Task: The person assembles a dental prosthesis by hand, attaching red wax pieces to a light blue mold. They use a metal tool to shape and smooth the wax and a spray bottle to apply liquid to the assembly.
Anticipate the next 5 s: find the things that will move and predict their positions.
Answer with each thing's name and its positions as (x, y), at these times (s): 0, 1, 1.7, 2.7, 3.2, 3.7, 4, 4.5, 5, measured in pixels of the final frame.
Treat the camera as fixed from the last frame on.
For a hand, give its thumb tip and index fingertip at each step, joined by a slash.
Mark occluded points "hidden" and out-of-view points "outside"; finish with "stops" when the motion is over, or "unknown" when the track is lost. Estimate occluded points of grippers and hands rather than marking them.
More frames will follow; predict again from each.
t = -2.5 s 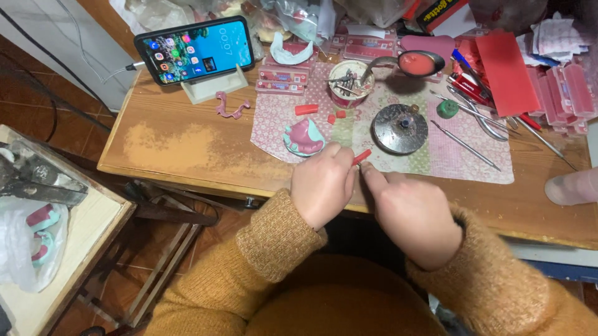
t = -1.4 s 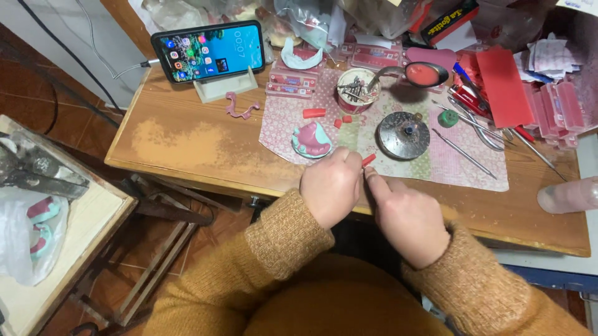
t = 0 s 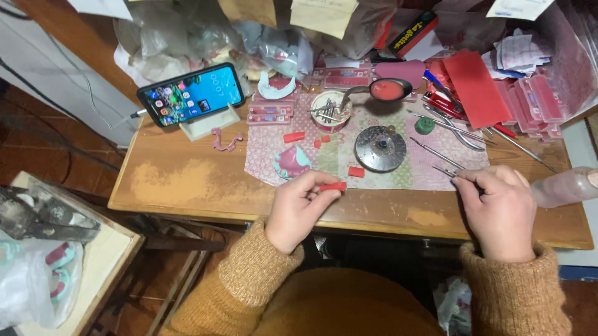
long red wax piece: (333, 187) hidden (368, 187) (352, 171) (352, 178) (353, 178) (381, 144) (388, 138) (400, 138)
flat metal scalpel: (452, 175) (492, 187) stops
thin metal wax spatula: (437, 154) (437, 154) (437, 154) (432, 178) (424, 188) (420, 183) (439, 162) (445, 154) (457, 155)
left hand: (337, 194)/(335, 184) (372, 206)/(372, 192) (373, 195)/(373, 176) (355, 184)/(358, 163) (355, 187)/(358, 171) (356, 187)/(358, 171) (353, 181)/(353, 151) (346, 173)/(352, 165) (347, 179)/(324, 191)
right hand: (458, 179)/(463, 177) (367, 194)/(366, 205) (372, 186)/(368, 193) (401, 177)/(402, 176) (394, 182)/(400, 182) (389, 183)/(394, 178) (418, 158)/(422, 153) (429, 149)/(436, 145) (449, 147)/(446, 152)

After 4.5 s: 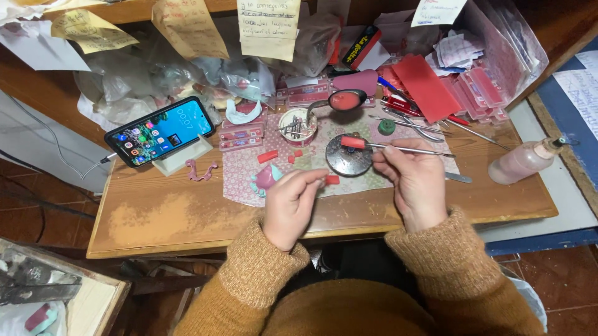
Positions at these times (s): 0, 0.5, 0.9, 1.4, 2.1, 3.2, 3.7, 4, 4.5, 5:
long red wax piece: (353, 142) (364, 140) (345, 143) (340, 142) (343, 146) (338, 143) (360, 141) (339, 144) (339, 143) (353, 142)
thin metal wax spatula: (407, 149) (417, 148) (398, 143) (393, 143) (394, 143) (390, 142) (410, 140) (388, 139) (389, 138) (404, 137)
left hand: (318, 181)/(323, 172) (319, 187)/(301, 202) (315, 185)/(309, 200) stops
right hand: (391, 147)/(397, 142) (408, 142)/(407, 147) (387, 137)/(387, 145) (385, 138)/(383, 139) (385, 143)/(389, 136) (388, 136)/(388, 142) (415, 133)/(408, 138) (387, 130)/(385, 137) (391, 128)/(386, 133) (406, 129)/(401, 133)

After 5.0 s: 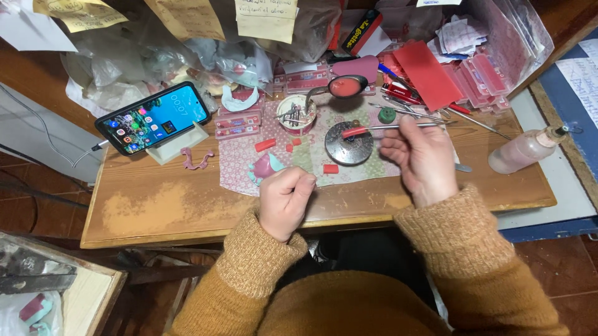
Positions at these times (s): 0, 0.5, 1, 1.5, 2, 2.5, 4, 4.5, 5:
long red wax piece: (354, 132) (368, 129) (314, 146) (313, 168) (295, 164) (318, 176) (330, 181) (336, 188) (337, 189)
thin metal wax spatula: (406, 126) (419, 125) (371, 139) (369, 156) (401, 147) (435, 138) stops
left hand: (314, 176)/(307, 187) (313, 177)/(307, 188) (295, 179)/(290, 179) (320, 181)/(313, 155) (305, 172)/(293, 155) (327, 185)/(320, 166) (333, 191)/(326, 172) (337, 199)/(332, 180) (339, 197)/(333, 184)
right hand: (409, 118)/(404, 122) (419, 121)/(412, 121) (372, 141)/(373, 135) (372, 159)/(374, 149) (449, 126)/(452, 115) (353, 175)/(345, 166) (345, 175)/(338, 184) (345, 192)/(339, 179) (345, 192)/(340, 181)

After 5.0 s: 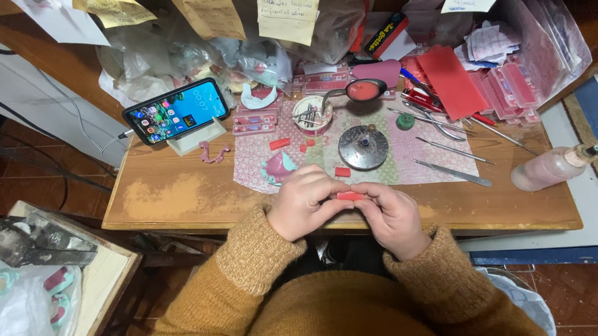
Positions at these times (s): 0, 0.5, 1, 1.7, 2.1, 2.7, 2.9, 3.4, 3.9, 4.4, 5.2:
long red wax piece: (350, 196) (346, 190) (346, 195) (346, 195) (352, 190) (349, 200) (349, 199) (348, 201) (347, 190) (373, 138) (369, 140)
left hand: (351, 204)/(347, 191) (347, 198)/(343, 183) (347, 204)/(345, 188) (349, 204)/(343, 193) (347, 199)/(347, 180) (350, 208)/(343, 199) (347, 208)/(340, 197) (347, 209)/(339, 199) (345, 200)/(341, 185) (264, 193)/(247, 162) (245, 187)/(240, 194)
right hand: (358, 200)/(354, 188) (356, 198)/(350, 183) (355, 199)/(352, 186) (355, 201)/(353, 187) (360, 197)/(358, 185) (356, 204)/(355, 193) (355, 203)/(354, 192) (355, 205)/(353, 195) (355, 196)/(354, 182) (377, 149)/(381, 133) (374, 151)/(380, 138)

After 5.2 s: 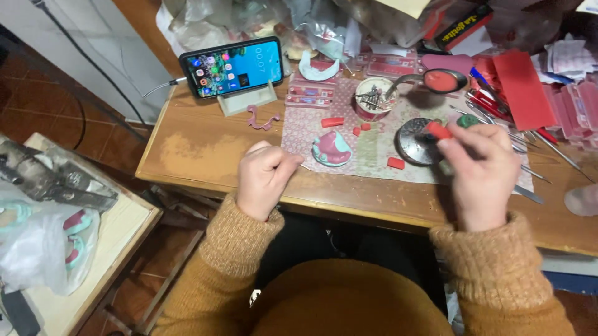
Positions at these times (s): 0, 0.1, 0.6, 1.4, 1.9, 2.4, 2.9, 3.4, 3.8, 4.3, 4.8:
long red wax piece: (439, 131) (391, 147) (338, 153) (341, 161) (339, 163) (339, 163) (341, 164) (339, 164) (339, 163) (337, 166) (337, 157)
left hand: (301, 158)/(293, 165) (308, 159)/(295, 161) (332, 167)/(330, 143) (337, 168)/(336, 153) (336, 168)/(336, 154) (335, 169)/(335, 155) (339, 172)/(340, 153) (333, 171)/(336, 156) (337, 169)/(334, 157) (335, 171)/(337, 157) (332, 168)/(339, 140)
right hand: (443, 143)/(453, 130) (398, 156)/(404, 138) (347, 158)/(347, 147) (348, 170)/(346, 156) (346, 169)/(348, 158) (346, 171)/(349, 161) (352, 172)/(352, 161) (349, 171)/(351, 162) (343, 173)/(345, 160) (344, 175)/(345, 163) (429, 163)/(428, 145)

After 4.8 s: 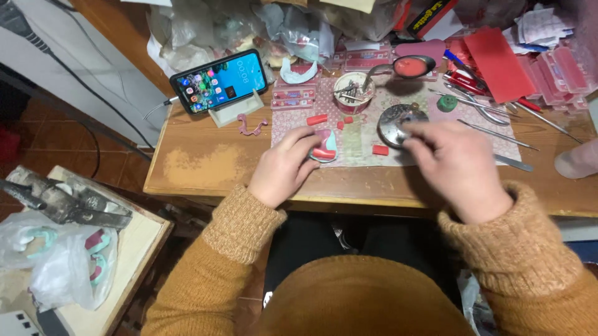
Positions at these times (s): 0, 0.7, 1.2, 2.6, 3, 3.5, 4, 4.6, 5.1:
long red wax piece: (323, 153) (308, 161) stops
short red wax piece: (380, 149) (390, 154) (413, 166) (385, 151) (384, 154) (387, 157) (406, 121) (410, 115) (417, 116)
thin metal wax spatula: (498, 135) (498, 135) (498, 135) (454, 152) (454, 158) (446, 160) (457, 132) (459, 131) (469, 130)
left hand: (318, 163)/(320, 137) (319, 181)/(317, 117) (409, 175)/(414, 154) (387, 161)/(392, 143) (388, 163)/(392, 147) (391, 166)/(395, 151) (389, 163)/(387, 127) (386, 160)/(386, 135) (382, 155)/(383, 138)
right hand: (404, 147)/(401, 130) (388, 161)/(392, 148) (419, 170)/(425, 159) (441, 150)/(447, 144) (436, 153)/(443, 149) (428, 156)/(432, 156) (447, 128)/(450, 122) (447, 132)/(459, 128) (461, 124)/(468, 124)

